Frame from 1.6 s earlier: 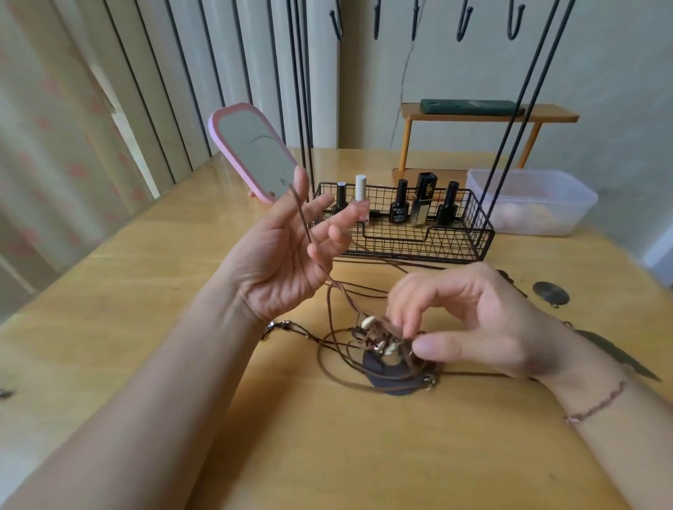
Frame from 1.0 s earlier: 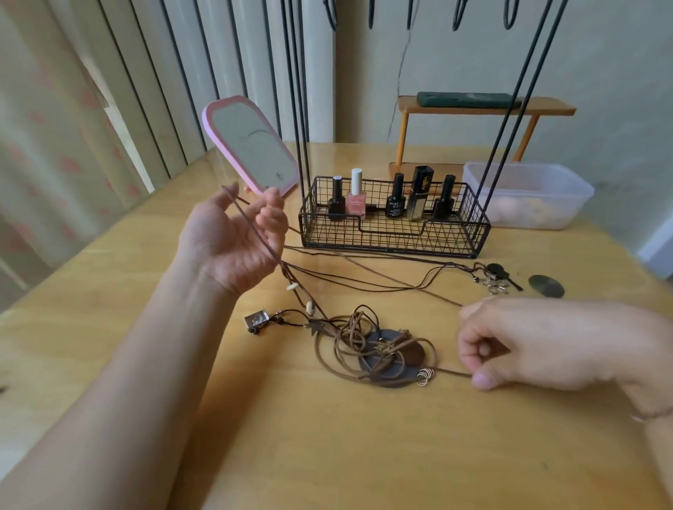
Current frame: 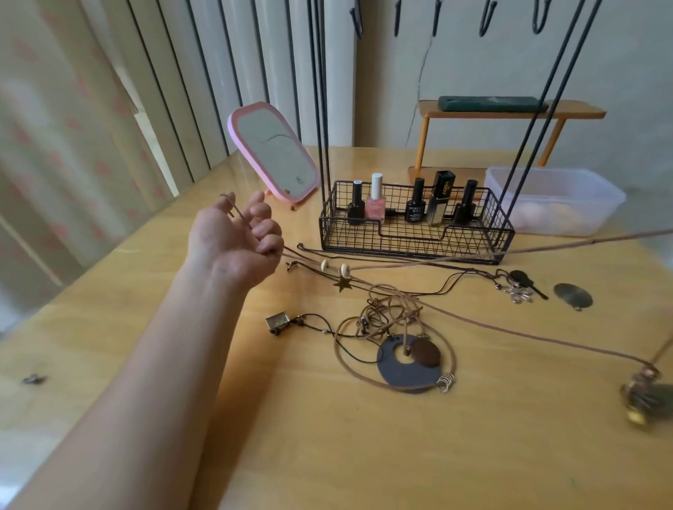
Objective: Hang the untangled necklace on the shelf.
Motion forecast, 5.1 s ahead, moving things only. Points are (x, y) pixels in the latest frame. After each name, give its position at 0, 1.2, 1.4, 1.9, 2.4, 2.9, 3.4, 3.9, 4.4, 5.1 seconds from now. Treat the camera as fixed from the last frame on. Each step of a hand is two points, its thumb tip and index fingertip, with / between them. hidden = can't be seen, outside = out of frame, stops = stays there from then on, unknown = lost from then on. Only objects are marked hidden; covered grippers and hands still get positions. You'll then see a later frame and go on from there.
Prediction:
brown cord necklace with leaf pendant: hidden (408, 217) (466, 273) (420, 268) (481, 197) (481, 253) (399, 325) stops
brown cord necklace with dark disc pendant: (406, 360) (406, 360) (406, 360) (406, 360) (406, 360) (406, 360) (406, 360) (412, 374) stops
black cord necklace with square metal pendant: (316, 325) (316, 325) (316, 325) (316, 325) (316, 325) (316, 325) (316, 325) (328, 362) (268, 309) (138, 323)

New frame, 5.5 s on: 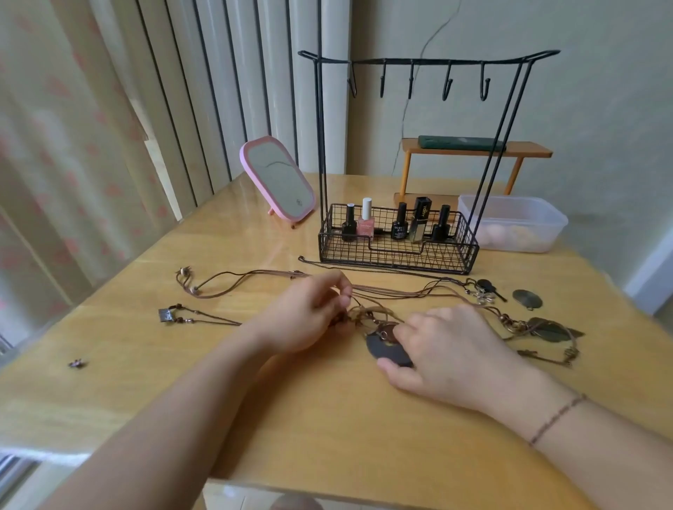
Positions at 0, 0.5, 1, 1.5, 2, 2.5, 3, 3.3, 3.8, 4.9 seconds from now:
brown cord necklace with dark disc pendant: (387, 343) (380, 335) (373, 327) (367, 319) (387, 317) (387, 317) (380, 320) (372, 313) (373, 306) (406, 318)
black cord necklace with square metal pendant: (216, 319) (213, 317) (210, 315) (206, 313) (216, 314) (231, 318) (233, 320) stops

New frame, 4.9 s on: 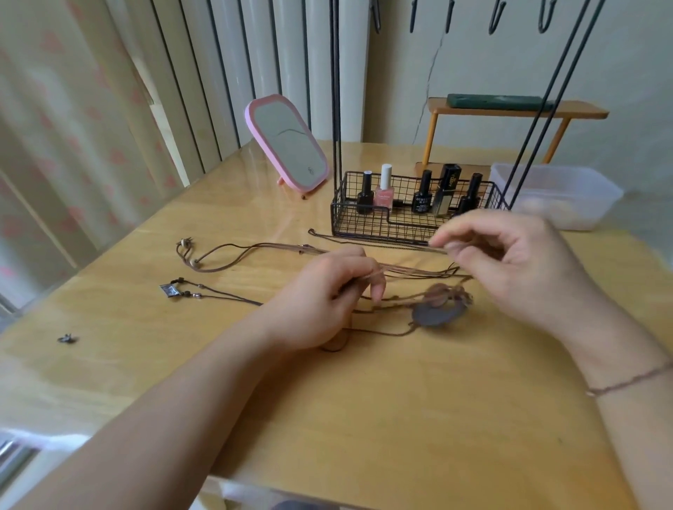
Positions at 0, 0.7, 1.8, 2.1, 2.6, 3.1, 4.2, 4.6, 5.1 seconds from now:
brown cord necklace with dark disc pendant: (431, 302) (426, 273) (425, 270) (421, 285) (522, 275) (386, 286) (451, 305) (420, 318) (411, 257)
black cord necklace with square metal pendant: (237, 299) (226, 295) (250, 305) (250, 305) (228, 295) (230, 293) stops
left hand: (356, 281)/(379, 296) (295, 262)/(331, 263) (429, 289)/(431, 282) (423, 318)/(420, 299) (337, 281)/(361, 271) (354, 284)/(383, 231) (390, 255)/(409, 238) (406, 270)/(409, 260) (392, 277)/(405, 263)
right hand: (449, 243)/(429, 242) (470, 220)/(456, 235) (482, 184)/(472, 196) (486, 181)/(474, 194) (593, 166)/(610, 252) (368, 310)/(359, 273) (443, 249)/(415, 265) (420, 262)/(401, 282) (427, 253)/(413, 258)

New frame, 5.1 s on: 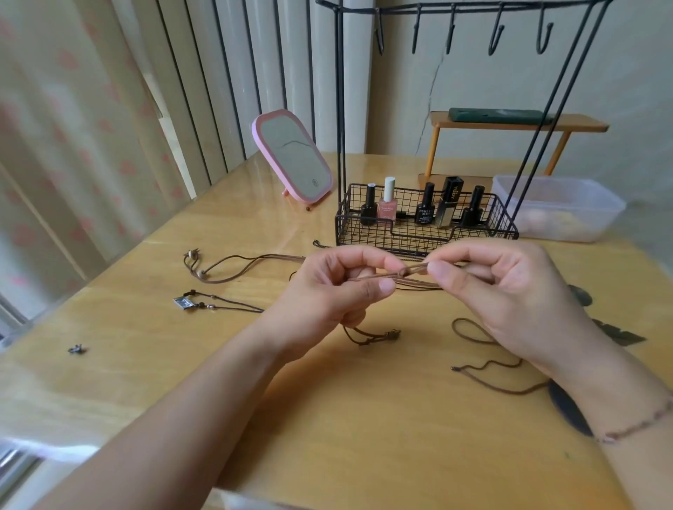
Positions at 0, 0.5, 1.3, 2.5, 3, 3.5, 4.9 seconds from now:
brown cord necklace with dark disc pendant: (415, 270) (416, 321) (410, 330) (466, 332) hidden (597, 411) (466, 421)
black cord necklace with square metal pendant: (237, 305) (237, 305) (237, 305) (237, 305) (237, 305) (237, 305) (223, 333)
left hand: (396, 289)/(409, 276) (406, 287)/(410, 288) (406, 288)/(407, 298) (202, 193)/(285, 207) (291, 216)/(237, 140) (296, 126)/(343, 103) (208, 330)/(224, 307)
right hand: (430, 267)/(417, 270) (411, 281)/(407, 270) (428, 267)/(416, 272) (567, 204)/(568, 192) (463, 253)/(466, 199) (289, 314)/(313, 221) (278, 348)/(279, 330)

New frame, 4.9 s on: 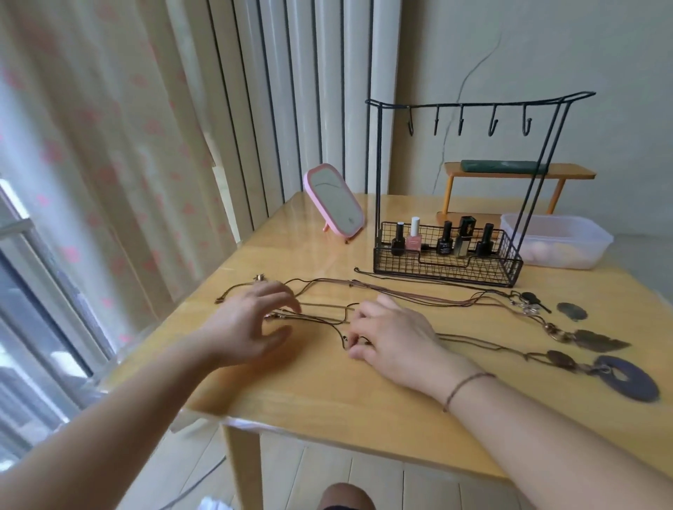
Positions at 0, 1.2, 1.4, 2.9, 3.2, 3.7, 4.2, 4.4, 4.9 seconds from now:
black cord necklace with square metal pendant: (326, 321) (445, 385) (435, 383) (424, 160) (408, 179) (408, 188) (403, 203) (407, 187) (395, 184)
left hand: (288, 331)/(298, 316) (325, 356)/(332, 349) (332, 310)/(343, 309) (410, 212)/(438, 241) (408, 232)/(422, 264) (414, 280)/(417, 284) (411, 300)/(424, 303) (398, 259)/(401, 267) (395, 253)/(389, 245)
right hand: (342, 344)/(340, 332) (569, 424)/(551, 387) (542, 401)/(555, 409) (427, 64)/(436, 76) (403, 95)/(424, 88) (403, 108)/(407, 106) (396, 254)/(398, 268) (417, 200)/(409, 215) (391, 212)/(388, 225)

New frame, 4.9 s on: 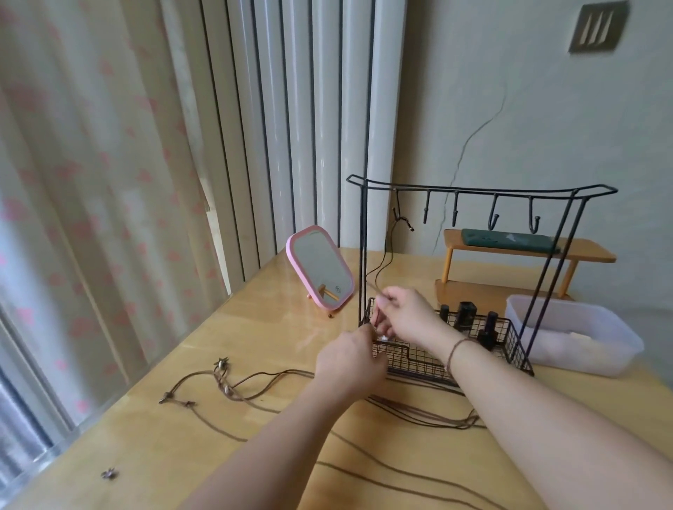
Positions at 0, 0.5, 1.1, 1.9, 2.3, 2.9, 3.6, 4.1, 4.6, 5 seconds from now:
brown cord necklace with dark disc pendant: (384, 468) (384, 468) (438, 476) (437, 283) (417, 193) (413, 217) (444, 235) (457, 220) (444, 257) (415, 287)
left hand: (380, 349)/(375, 334) (302, 353)/(308, 348) (318, 466)/(317, 437) (340, 263)/(335, 267) (346, 178)/(338, 185) (349, 180)/(344, 186) (389, 172)/(382, 175) (401, 152)/(392, 156) (392, 202)/(384, 207) (407, 337)/(414, 350)
right hand: (378, 297)/(374, 312) (391, 323)/(393, 306) (309, 446)/(317, 435) (559, 304)/(525, 331) (492, 191)/(479, 203) (472, 237)/(477, 265) (492, 271)/(495, 299) (507, 260)/(512, 294) (465, 310)/(474, 334) (393, 358)/(385, 367)

